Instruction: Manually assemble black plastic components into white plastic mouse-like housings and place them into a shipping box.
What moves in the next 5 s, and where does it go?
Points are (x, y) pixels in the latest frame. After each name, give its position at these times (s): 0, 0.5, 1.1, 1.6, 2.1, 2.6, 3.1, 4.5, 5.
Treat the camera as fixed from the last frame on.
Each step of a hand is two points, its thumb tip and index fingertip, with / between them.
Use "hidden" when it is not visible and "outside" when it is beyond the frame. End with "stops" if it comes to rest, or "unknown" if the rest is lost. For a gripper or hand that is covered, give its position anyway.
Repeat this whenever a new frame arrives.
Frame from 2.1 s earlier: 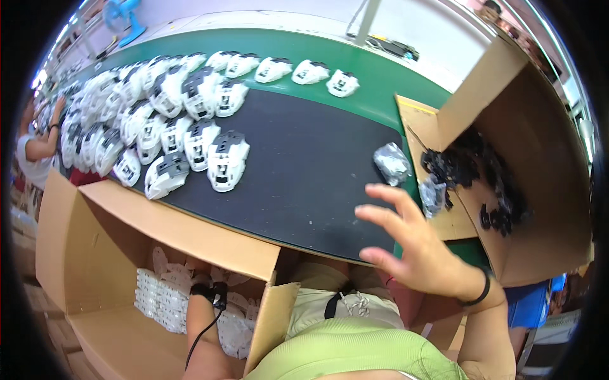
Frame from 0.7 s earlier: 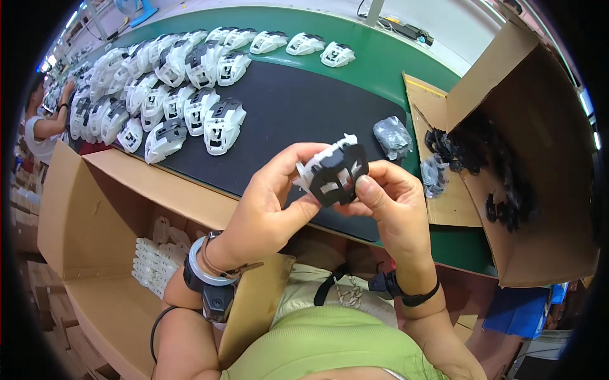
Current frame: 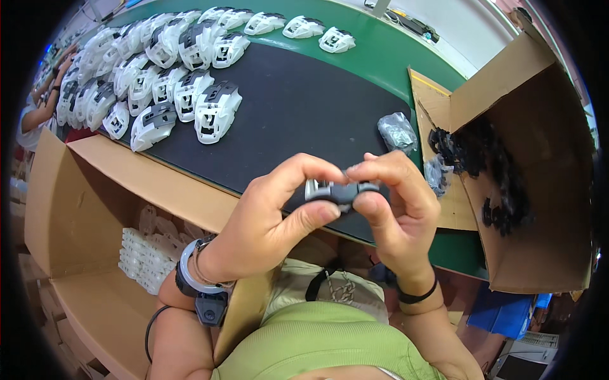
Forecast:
white plastic mouse housing: (328, 188) (329, 184) (330, 98) (340, 42) stops
black plastic insert: (343, 194) (333, 195) (341, 58) (343, 41) (345, 33) stops
white plastic mouse housing: hidden hidden hidden hidden hidden (74, 175) (349, 175) (316, 168) (340, 174)
black plastic insert: hidden hidden hidden hidden hidden (461, 163) (468, 214) (342, 166) (338, 189)
left hand: (337, 211)/(338, 183) (331, 211)/(332, 174) (308, 164)/(266, 97) (121, 188)/(122, 184) (147, 204)/(146, 199) (45, 198)/(54, 161) (334, 175)/(350, 136) (325, 196)/(326, 138) (322, 201)/(337, 161)
right hand: (349, 195)/(356, 171) (316, 212)/(363, 146) (334, 82)/(345, 52) (348, 68)/(358, 36) (393, 255)/(402, 225) (460, 170)/(461, 154) (473, 206)/(471, 191) (315, 209)/(364, 123) (331, 212)/(367, 159)

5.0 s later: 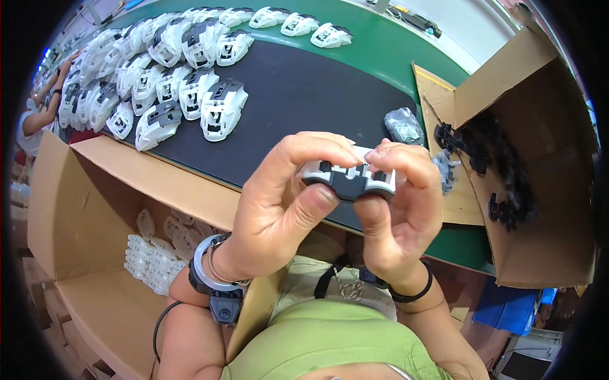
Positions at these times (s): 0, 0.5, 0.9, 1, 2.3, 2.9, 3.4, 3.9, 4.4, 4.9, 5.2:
white plastic mouse housing: (349, 171) (322, 159) (364, 40) (350, 46) (327, 35) stops
black plastic insert: (348, 186) (322, 172) (371, 29) (367, 29) (331, 26) stops
white plastic mouse housing: hidden hidden hidden hidden (215, 164) (320, 165) (342, 165) (336, 178) (350, 176) (359, 204) (352, 196)
black plastic insert: hidden hidden hidden hidden hidden (475, 161) (363, 180) (358, 195) (351, 201) (364, 223) (358, 214)
left hand: (333, 198)/(346, 158) (341, 203)/(317, 145) (340, 211)/(350, 171) (260, 276)/(269, 256) (147, 191)/(158, 131) (293, 168)/(315, 131) (334, 204)/(347, 132) (343, 215)/(345, 159) (346, 224)/(352, 174) (358, 250)/(360, 179) (342, 236)/(340, 183)
right hand: (341, 209)/(376, 155) (328, 192)/(340, 129) (355, 22)/(358, 36) (351, 31)/(365, 39) (465, 155)/(462, 143) (467, 166)/(467, 145) (368, 192)/(365, 133) (349, 220)/(378, 121) (369, 206)/(391, 156) (351, 250)/(372, 184) (333, 231)/(373, 179)

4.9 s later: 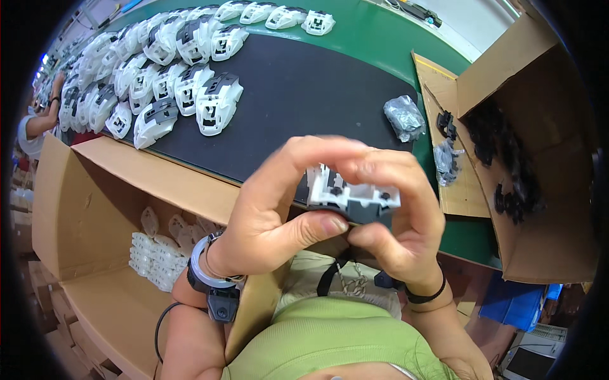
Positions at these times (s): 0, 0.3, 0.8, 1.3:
white plastic mouse housing: (350, 191) (342, 183) (323, 153) (352, 32)
black plastic insert: (356, 211) (349, 202) (322, 167) (355, 23)
left hand: (349, 241)/(350, 164) (331, 226)/(327, 169) (339, 204)/(306, 128) (129, 197)/(130, 184)
right hand: (343, 241)/(364, 169) (326, 221)/(364, 163) (324, 190)/(342, 121) (349, 24)/(367, 24)

